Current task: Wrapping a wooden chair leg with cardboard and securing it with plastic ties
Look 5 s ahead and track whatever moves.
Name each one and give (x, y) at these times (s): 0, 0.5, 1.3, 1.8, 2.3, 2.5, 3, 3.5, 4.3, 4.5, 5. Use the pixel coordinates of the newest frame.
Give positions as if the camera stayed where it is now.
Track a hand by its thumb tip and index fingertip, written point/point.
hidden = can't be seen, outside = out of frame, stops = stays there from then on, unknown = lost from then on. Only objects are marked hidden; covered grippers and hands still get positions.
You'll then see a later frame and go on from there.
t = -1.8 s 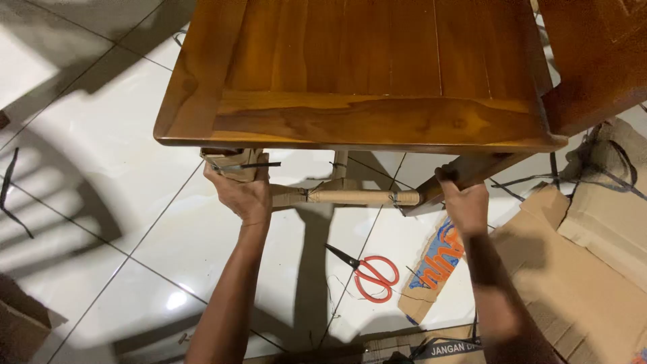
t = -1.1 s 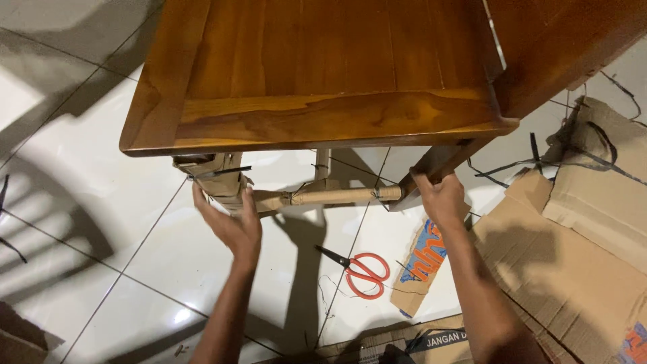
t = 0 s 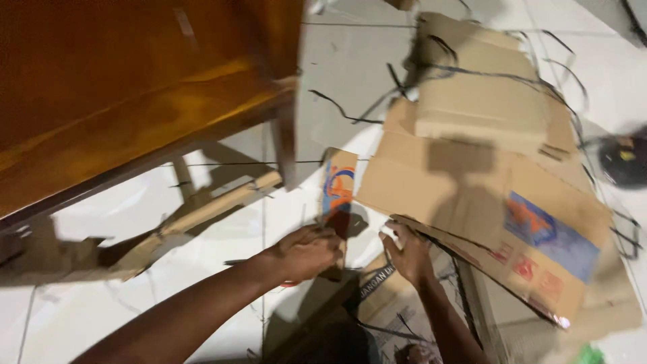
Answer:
wooden chair: (142, 111) (142, 111) (142, 111) (142, 111) (142, 111) (142, 111) (142, 111) (142, 111) (127, 114) (136, 108) (101, 100)
large cardboard sheet with blue and red print: (480, 207) (481, 209) (494, 224) (490, 215) (490, 213) (483, 218) (477, 218) (451, 206) stops
left hand: (329, 256)/(321, 257) (372, 248)/(374, 238) (383, 241)/(418, 213) (401, 239)/(419, 226) (406, 230)/(419, 219) (397, 235)/(420, 220) (392, 245)/(408, 235) (300, 213)/(304, 206) (161, 247)/(158, 220) (170, 247)/(169, 225) (125, 226)/(127, 216)
right hand: (381, 236)/(386, 227) (490, 242)/(505, 251) (477, 274)/(469, 275) (482, 265)/(496, 258) (464, 265)/(470, 270) (456, 282)/(463, 273) (454, 280)/(454, 279) (409, 284)/(395, 285) (279, 156)/(283, 136) (282, 148)/(285, 133) (255, 167)/(259, 156)

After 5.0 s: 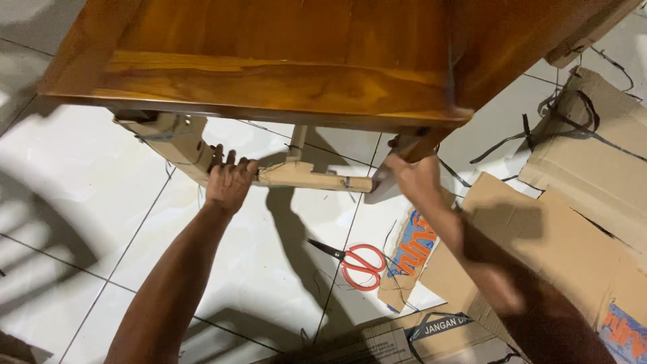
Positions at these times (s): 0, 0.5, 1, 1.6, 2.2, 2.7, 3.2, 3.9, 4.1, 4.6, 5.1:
wooden chair: (283, 66) (289, 53) (279, 53) (261, 61) (420, 118) stops
large cardboard sheet with blue and red print: (546, 263) (546, 263) (546, 263) (546, 263) (546, 263) (577, 302) (605, 306) outside outside outside outside
left hand: (247, 173)/(252, 166) (235, 158)/(230, 141) (301, 193)/(278, 181) (281, 182)/(259, 168) (296, 243)/(299, 247) (407, 270)/(407, 269) (495, 281)/(467, 248) (577, 358)/(584, 314) outside/(590, 356) (516, 315)/(528, 285) outside/(474, 358)
right hand: (387, 166)/(392, 158) (350, 181)/(369, 168) (373, 197)/(378, 183) (319, 201)/(334, 183) (409, 263)/(395, 231) (469, 299)/(454, 270) (521, 306)/(521, 290) outside outside outside (535, 351)/(540, 330)

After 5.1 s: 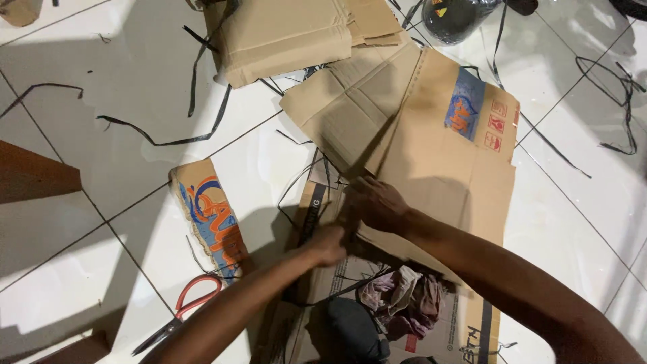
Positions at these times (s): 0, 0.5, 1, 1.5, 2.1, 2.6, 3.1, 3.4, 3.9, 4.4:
large cardboard sheet with blue and red print: (450, 167) (510, 178) stops
plain creased cardboard sheet: (349, 106) (347, 103) (378, 115) (389, 167) (409, 228) (337, 267) stops
small folded cardboard piece: hidden hidden hidden (372, 77) (372, 77) (372, 77) (361, 76) (358, 83) (343, 92) (254, 144)
left hand: (347, 250)/(340, 245) (329, 229)/(335, 210) (328, 216)/(327, 203) (316, 191)/(298, 182) (331, 303)/(326, 304) (341, 259)/(342, 253) (307, 227)/(312, 227) (294, 227)/(302, 230) (306, 204)/(307, 201) (313, 177)/(286, 156)
right hand: (355, 203)/(344, 188) (353, 176)/(337, 155) (404, 189)/(397, 149) (404, 284)/(380, 250) (335, 242)/(337, 234) (351, 194)/(361, 194) (383, 112)/(396, 107) (378, 109)/(392, 109) (363, 137)/(362, 146) (342, 158)/(343, 159)

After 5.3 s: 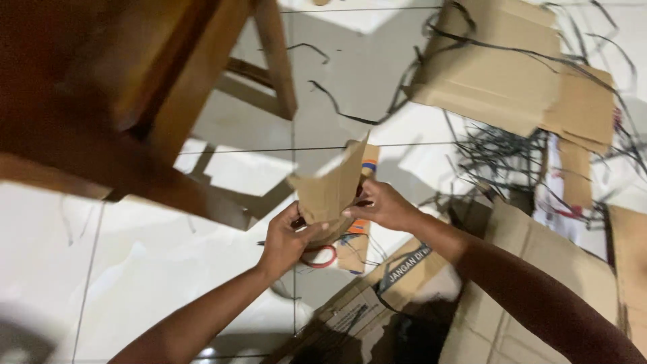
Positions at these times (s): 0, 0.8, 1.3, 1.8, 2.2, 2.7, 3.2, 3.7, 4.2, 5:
small folded cardboard piece: (330, 192) (179, 221) (166, 204) (171, 204) (176, 202) (191, 197) (195, 196) (196, 196) (194, 196) (186, 202)
red-handled scissors: (308, 253) (308, 253) (308, 253) (308, 253) (308, 253) (309, 255) (317, 277) stops
black plastic tie: hidden (426, 206) (426, 206) (426, 206) (426, 206) (426, 206) (426, 206) (397, 201) (394, 187) (217, 146)
left hand: (329, 225)/(316, 214) (215, 225)/(167, 206) (237, 197)/(221, 185) (235, 198)/(223, 190) (234, 202)/(224, 188) (231, 203)/(223, 192) (227, 199)/(221, 192) (227, 199)/(220, 193) (227, 200)/(222, 194) (230, 203)/(219, 190)
right hand: (345, 215)/(344, 193) (228, 224)/(236, 200) (216, 232)/(221, 199) (219, 228)/(224, 206) (210, 227)/(231, 221) (314, 261)/(310, 244) (404, 234)/(396, 226) (409, 206)/(409, 201) (395, 196)/(395, 202) (228, 166)/(236, 165)

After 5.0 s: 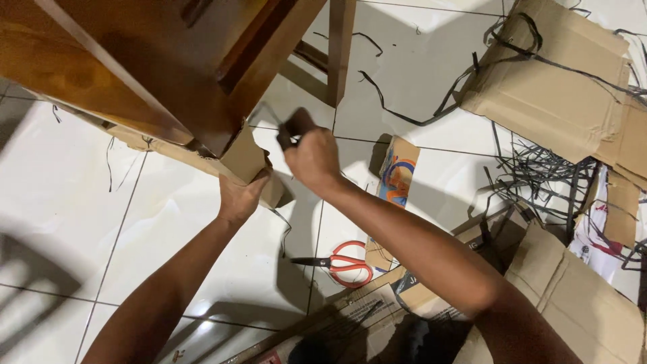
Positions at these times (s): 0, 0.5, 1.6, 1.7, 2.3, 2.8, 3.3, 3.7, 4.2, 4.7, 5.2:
black plastic tie: (271, 116) (202, 173) (182, 172) (183, 178) (212, 192) (199, 186) (202, 185) (206, 186) (233, 198) (247, 186) (256, 178)
left hand: (273, 175)/(265, 160) (273, 177)/(269, 169) (199, 172)/(180, 146) (197, 164)/(192, 149) (215, 180)/(213, 184) (202, 170)/(201, 173) (202, 167)/(205, 170) (204, 169)/(207, 170) (235, 196)/(235, 196) (248, 185)/(251, 189) (253, 178)/(255, 180)
right hand: (282, 137)/(290, 137) (239, 178)/(236, 148) (235, 187)/(241, 157) (229, 184)/(233, 152) (232, 189)/(258, 182) (218, 178)/(235, 153) (228, 179)/(254, 145) (238, 179)/(276, 170) (238, 175)/(268, 173) (269, 182)/(269, 178) (267, 204)/(257, 194)

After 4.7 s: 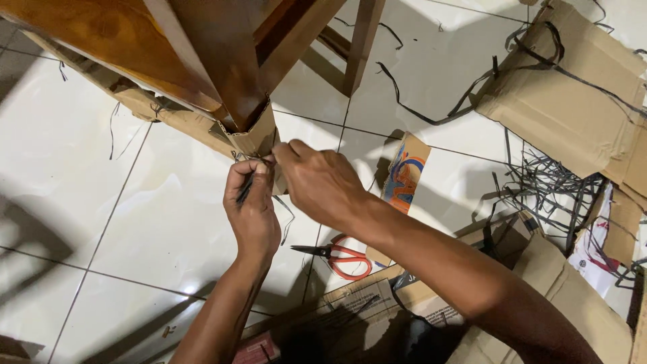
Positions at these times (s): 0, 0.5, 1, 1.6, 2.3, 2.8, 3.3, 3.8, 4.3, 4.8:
black plastic tie: (258, 167) (268, 159) (262, 160) (267, 164) (262, 165) (259, 162) (259, 161) (259, 159) (260, 164) (260, 151)
left hand: (261, 166)/(264, 170) (267, 159)/(268, 161) (271, 167)/(269, 169) (289, 175)/(281, 170) (258, 169)/(262, 173) (254, 161)/(256, 166) (253, 165)/(256, 165) (267, 169)/(264, 162) (254, 172)/(259, 178) (239, 168)/(247, 178)
right hand: (284, 164)/(284, 160) (281, 187)/(270, 176) (264, 161)/(271, 155) (271, 150)/(272, 156) (264, 162)/(265, 166) (267, 162)/(268, 166) (266, 156)/(263, 157) (266, 154)/(266, 161) (268, 169)/(267, 163) (287, 136)/(302, 142)

